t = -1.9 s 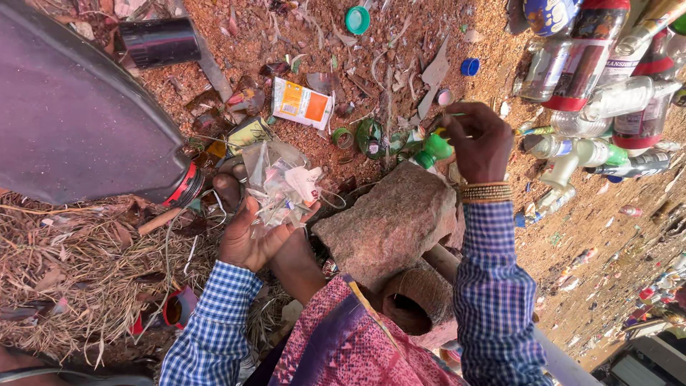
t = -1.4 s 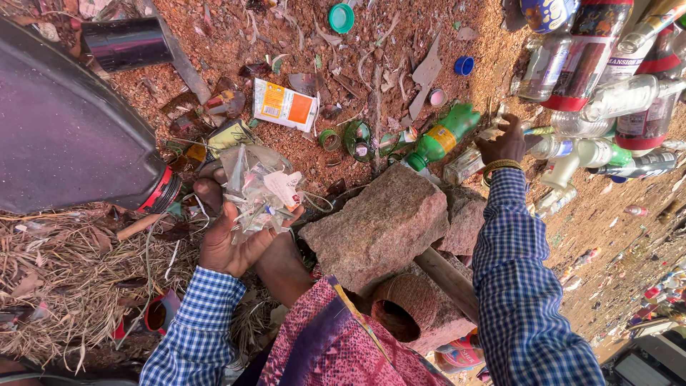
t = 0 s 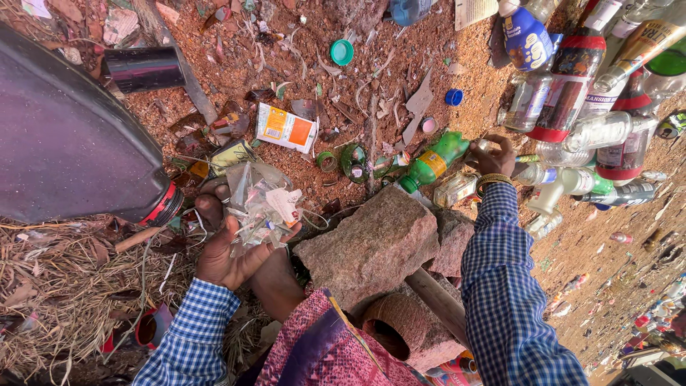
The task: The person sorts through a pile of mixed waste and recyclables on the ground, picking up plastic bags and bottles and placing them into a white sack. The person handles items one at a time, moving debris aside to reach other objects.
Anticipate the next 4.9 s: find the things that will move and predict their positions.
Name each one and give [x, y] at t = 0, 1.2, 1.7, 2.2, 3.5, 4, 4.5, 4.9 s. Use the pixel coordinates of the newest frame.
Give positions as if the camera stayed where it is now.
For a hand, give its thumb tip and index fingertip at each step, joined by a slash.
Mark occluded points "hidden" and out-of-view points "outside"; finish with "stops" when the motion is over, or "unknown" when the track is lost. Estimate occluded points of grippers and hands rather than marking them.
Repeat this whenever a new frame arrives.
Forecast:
bunch of clear broken glass pieces: [262, 206] [241, 117] hidden hidden outside outside outside outside
left hand: [229, 219]/[261, 193] [201, 155]/[215, 111] unknown
right hand: [472, 146]/[486, 138] [292, 132]/[294, 111] outside unknown

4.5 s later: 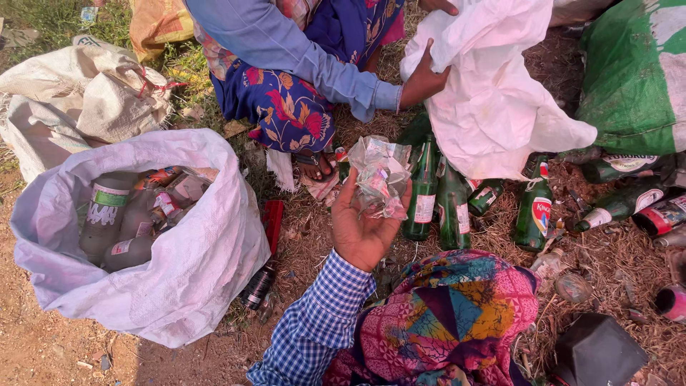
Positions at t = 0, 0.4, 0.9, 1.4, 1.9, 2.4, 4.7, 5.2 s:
bunch of clear broken glass pieces: [379, 177] [377, 180] [379, 186] [368, 189] [375, 192] [375, 190] [353, 172] [133, 196]
left hand: [351, 172]/[378, 166] [348, 173]/[377, 165] [350, 177]/[375, 168] [341, 181]/[368, 178] [346, 183]/[371, 177] [346, 183]/[369, 178] [308, 182]/[338, 169] [78, 199]/[105, 180]
right hand: [626, 354]/[634, 351] outside/[663, 383] outside outside [647, 385]/[657, 382] [633, 376]/[647, 369] unknown

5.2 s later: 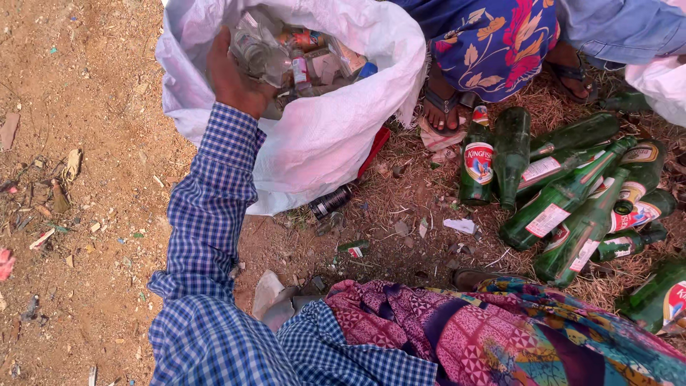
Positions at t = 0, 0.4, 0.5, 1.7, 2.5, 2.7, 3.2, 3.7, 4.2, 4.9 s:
bunch of clear broken glass pieces: [260, 54] [316, 72] [316, 72] hidden hidden hidden hidden hidden hidden hidden
left hand: [219, 28]/[246, 22] outside [339, 20]/[342, 7] [557, 346]/[598, 321] outside/[515, 379] outside outside [549, 358]/[533, 355] [545, 365]/[539, 375] [548, 385]/outside

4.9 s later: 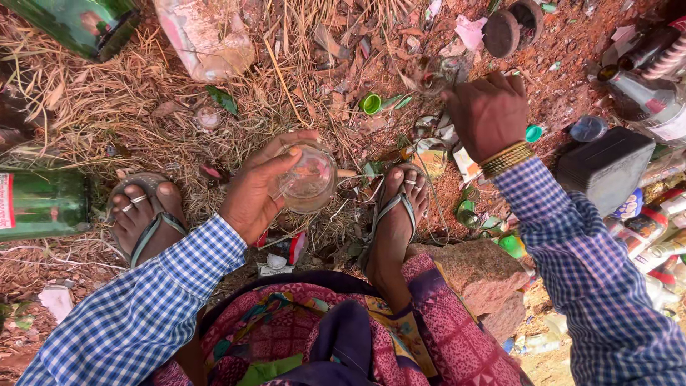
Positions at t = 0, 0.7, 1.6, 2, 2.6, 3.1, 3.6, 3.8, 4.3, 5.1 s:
round clear broken glass bottle base: [305, 177] [311, 168] [292, 176] [283, 174] [281, 178] [257, 170] [242, 175] [230, 178] [215, 180] [243, 178]
broken brown bottle neck with red label: [283, 244] [283, 244] [283, 244] [283, 244] [283, 244] [283, 244] [346, 198] [362, 122] [348, 117] [323, 110]
left hand: [294, 151]/[314, 137] [294, 147]/[313, 132] [271, 155]/[290, 135] [265, 155]/[283, 134] [277, 156]/[294, 134] [251, 143]/[269, 118] [245, 145]/[265, 117] [244, 150]/[262, 122] [225, 154]/[247, 126] [228, 157]/[251, 135]
right hand: [447, 94]/[460, 91] [386, 125]/[397, 110] [452, 135]/[457, 130] [448, 146]/[448, 142] [373, 176]/[374, 168] [325, 239]/[301, 225] [386, 183]/[370, 177] [369, 155]/[356, 142] [389, 159]/[381, 156] [310, 140]/[312, 125]

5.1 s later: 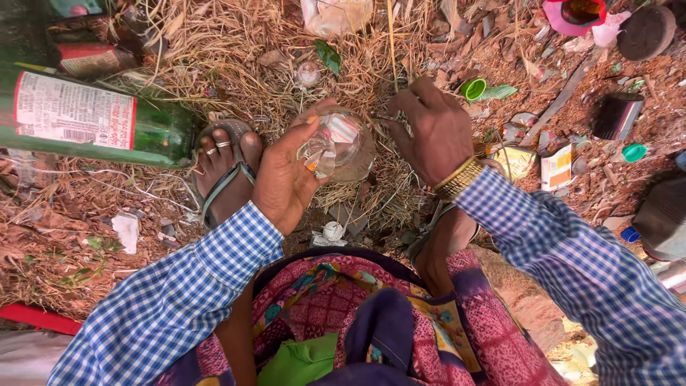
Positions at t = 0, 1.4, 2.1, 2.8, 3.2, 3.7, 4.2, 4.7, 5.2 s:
left hand: [312, 121]/[334, 103] [328, 121]/[350, 107] [328, 121]/[348, 105] [321, 123]/[340, 101] stops
right hand: [388, 119]/[395, 103] [555, 5]/outside [389, 147]/[386, 126] [473, 188]/[497, 163] [490, 124]/[507, 103] [397, 43]/[394, 36] outside [464, 191]/[495, 172] outside

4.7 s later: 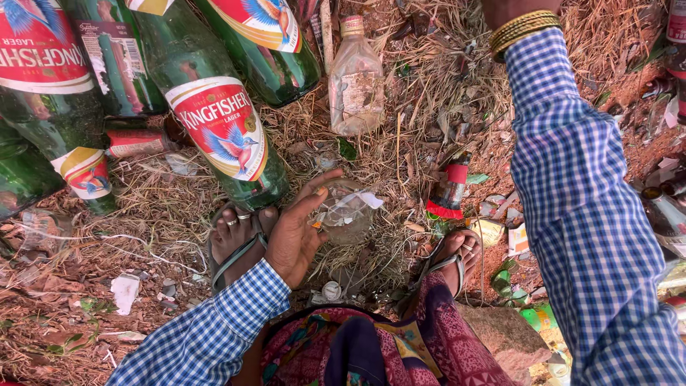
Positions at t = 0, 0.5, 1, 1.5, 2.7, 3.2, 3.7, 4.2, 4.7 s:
dark round spool-shaped piece: [591, 144] [591, 144] [591, 144] [573, 147] [633, 195] stops
right hand: [438, 244]/[465, 228] [456, 69]/[469, 42] [411, 179]/[405, 169] [559, 169]/[605, 135] [541, 106]/[558, 86] [352, 247]/[360, 217] [566, 128]/[602, 116] [481, 136]/[497, 133] [369, 253]/[375, 230]

